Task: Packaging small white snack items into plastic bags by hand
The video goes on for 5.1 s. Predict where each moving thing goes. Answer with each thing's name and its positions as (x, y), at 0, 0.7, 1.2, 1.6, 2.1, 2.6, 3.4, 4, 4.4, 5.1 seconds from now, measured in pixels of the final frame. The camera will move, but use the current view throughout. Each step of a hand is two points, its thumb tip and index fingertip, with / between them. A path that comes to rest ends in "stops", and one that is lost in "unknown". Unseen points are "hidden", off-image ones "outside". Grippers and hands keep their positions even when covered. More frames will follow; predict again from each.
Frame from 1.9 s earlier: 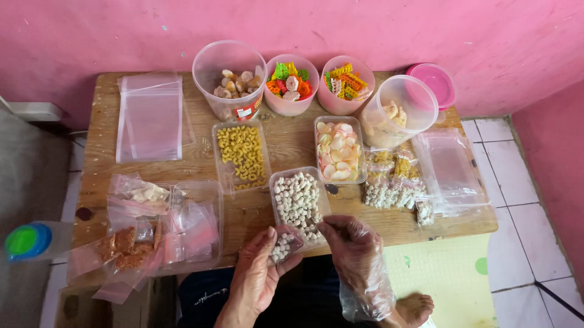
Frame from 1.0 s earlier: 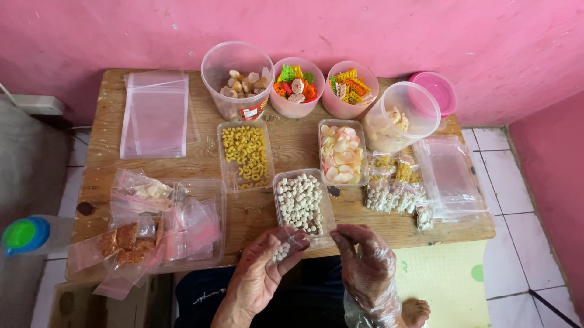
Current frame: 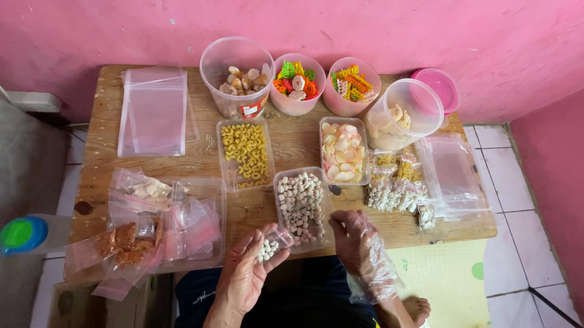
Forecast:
small clear zip bag of white snacks: (271, 246) (269, 250) (278, 253) (281, 251) (283, 253) (282, 254) (280, 249) (283, 254) stops
clear plastic spoon: (319, 221) (323, 226) (316, 232) (316, 236) (317, 238) (316, 241) (316, 241) (311, 244) (310, 243) (314, 247)
left hand: (259, 238)/(262, 235) (257, 234)/(275, 237) (277, 242)/(278, 241) (274, 238)/(282, 238) (275, 239)/(281, 238) (274, 237)/(288, 236) (269, 235)/(285, 232) (275, 237)/(291, 235) (284, 248)/(294, 239) (279, 246)/(291, 237)
right hand: (332, 220)/(334, 218) (336, 220)/(342, 214) (330, 222)/(336, 217) (333, 230)/(337, 228) (335, 234)/(337, 233) (333, 237)/(335, 236) (334, 241)/(336, 241) (325, 242)/(327, 241) (324, 238)/(323, 239) (327, 245)/(328, 247)

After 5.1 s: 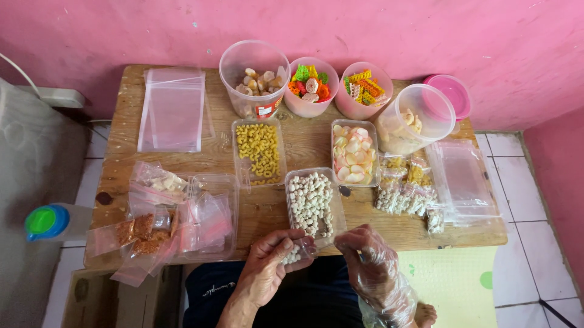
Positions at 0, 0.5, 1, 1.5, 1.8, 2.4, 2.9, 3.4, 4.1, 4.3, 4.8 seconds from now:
small clear zip bag of white snacks: (297, 252) (296, 252) (293, 245) (293, 244) (294, 246) (295, 248) (292, 257) (278, 248) (278, 245) (279, 245) (288, 248)
clear plastic spoon: (325, 242) (326, 240) (323, 239) (322, 240) (320, 242) (320, 242) (320, 241) (326, 221) (325, 226) (333, 222) (321, 234)
left hand: (290, 241)/(301, 233) (287, 237)/(301, 234) (299, 246)/(296, 238) (296, 247)/(293, 239) (297, 248)/(294, 242) (299, 248)/(297, 241) (289, 244)/(299, 241) (271, 235)/(284, 231) (272, 230)/(284, 229) (276, 230)/(286, 229) (281, 232)/(298, 233)
right hand: (337, 241)/(338, 243) (342, 238)/(343, 238) (338, 239)/(336, 238) (337, 241)/(335, 241) (333, 244)/(332, 243) (336, 243)/(333, 243) (335, 239)/(336, 238) (339, 221)/(339, 219) (336, 221)/(341, 220) (345, 217)/(351, 215) (337, 231)/(339, 230)

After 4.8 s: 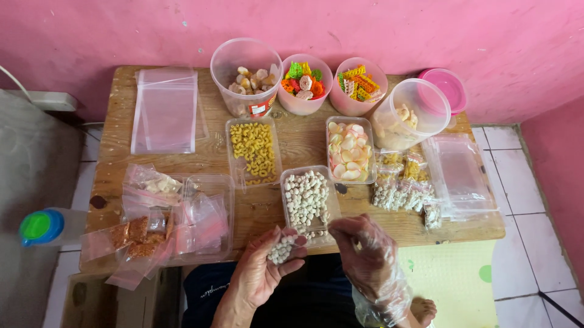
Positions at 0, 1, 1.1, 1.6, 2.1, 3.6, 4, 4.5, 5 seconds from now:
small clear zip bag of white snacks: (284, 247) (289, 247) (288, 246) (289, 250) (288, 251) (288, 247) (307, 246) (306, 256) (309, 260)
left hand: (276, 231)/(294, 232) (296, 251)/(299, 236) (296, 252)/(297, 235) (298, 257)/(295, 237) (294, 256)/(295, 238) (289, 244)/(291, 240) (307, 246)/(304, 237) (303, 245)/(305, 246) (303, 251)/(298, 236)
right hand: (332, 229)/(334, 229) (336, 230)/(336, 231) (335, 231)/(335, 232) (335, 233)/(333, 234) (335, 241)/(330, 243) (339, 223)/(345, 219) (317, 250)/(315, 243) (315, 249)/(317, 250) (317, 247)/(321, 255)

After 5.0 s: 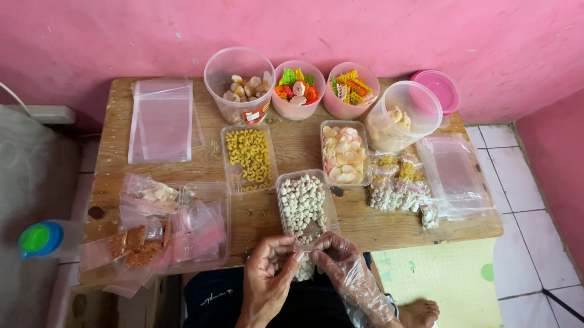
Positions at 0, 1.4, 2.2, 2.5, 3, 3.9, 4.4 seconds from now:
small clear zip bag of white snacks: (305, 263) (306, 264) (301, 270) (301, 269) (311, 268) (343, 267) (364, 247)
left hand: (299, 254)/(293, 240) (299, 257)/(292, 242) (294, 258)/(294, 253) (293, 258)/(290, 241) (304, 259)/(296, 248) (337, 256)/(331, 244) (353, 241)/(340, 232)
right hand: (313, 250)/(317, 258) (313, 252)/(317, 250) (308, 256)/(313, 251) (311, 254)/(313, 249) (310, 257)/(322, 256) (356, 254)/(351, 251) (355, 254)/(363, 244)

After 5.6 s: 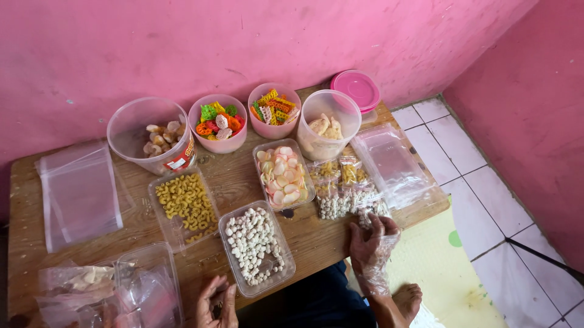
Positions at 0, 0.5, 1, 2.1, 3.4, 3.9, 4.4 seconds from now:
small empty clear zip bag: hidden hidden hidden hidden (146, 281) (141, 294) (183, 294)
left hand: (233, 289)/(217, 277) (207, 284)/(220, 289) (116, 307)/(104, 300) (160, 291)/(152, 297) (157, 297)/(150, 292) (142, 301)/(123, 291) (187, 303)/(183, 298)
right hand: (353, 224)/(372, 214) (313, 243)/(322, 230) (312, 242)/(315, 232) (310, 244)/(311, 237) (310, 244)/(311, 238) (316, 246)/(316, 238) (297, 258)/(309, 236)

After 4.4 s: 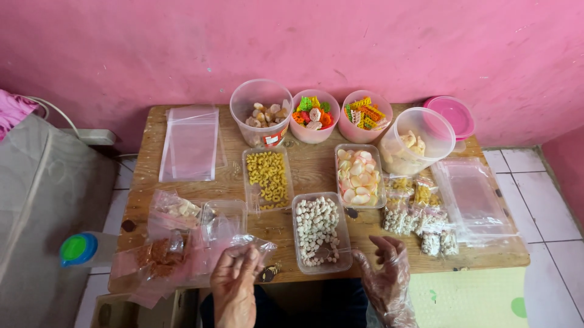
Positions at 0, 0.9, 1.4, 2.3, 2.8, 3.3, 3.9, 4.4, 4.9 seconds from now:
small empty clear zip bag: (254, 247) (297, 256) (295, 256) (308, 278) (304, 284) stops
left hand: (255, 255)/(253, 251) (305, 265)/(298, 261) (302, 266)/(294, 262) (310, 282)/(292, 253) (301, 284)/(291, 261) (313, 288)/(302, 268) (304, 286)/(298, 267) (316, 289)/(299, 264) (303, 282)/(294, 264)
right hand: (354, 254)/(372, 237) (315, 272)/(316, 271) (311, 276)/(314, 272) (314, 273)/(317, 281) (311, 276)/(314, 284) (314, 278)/(320, 277) stops

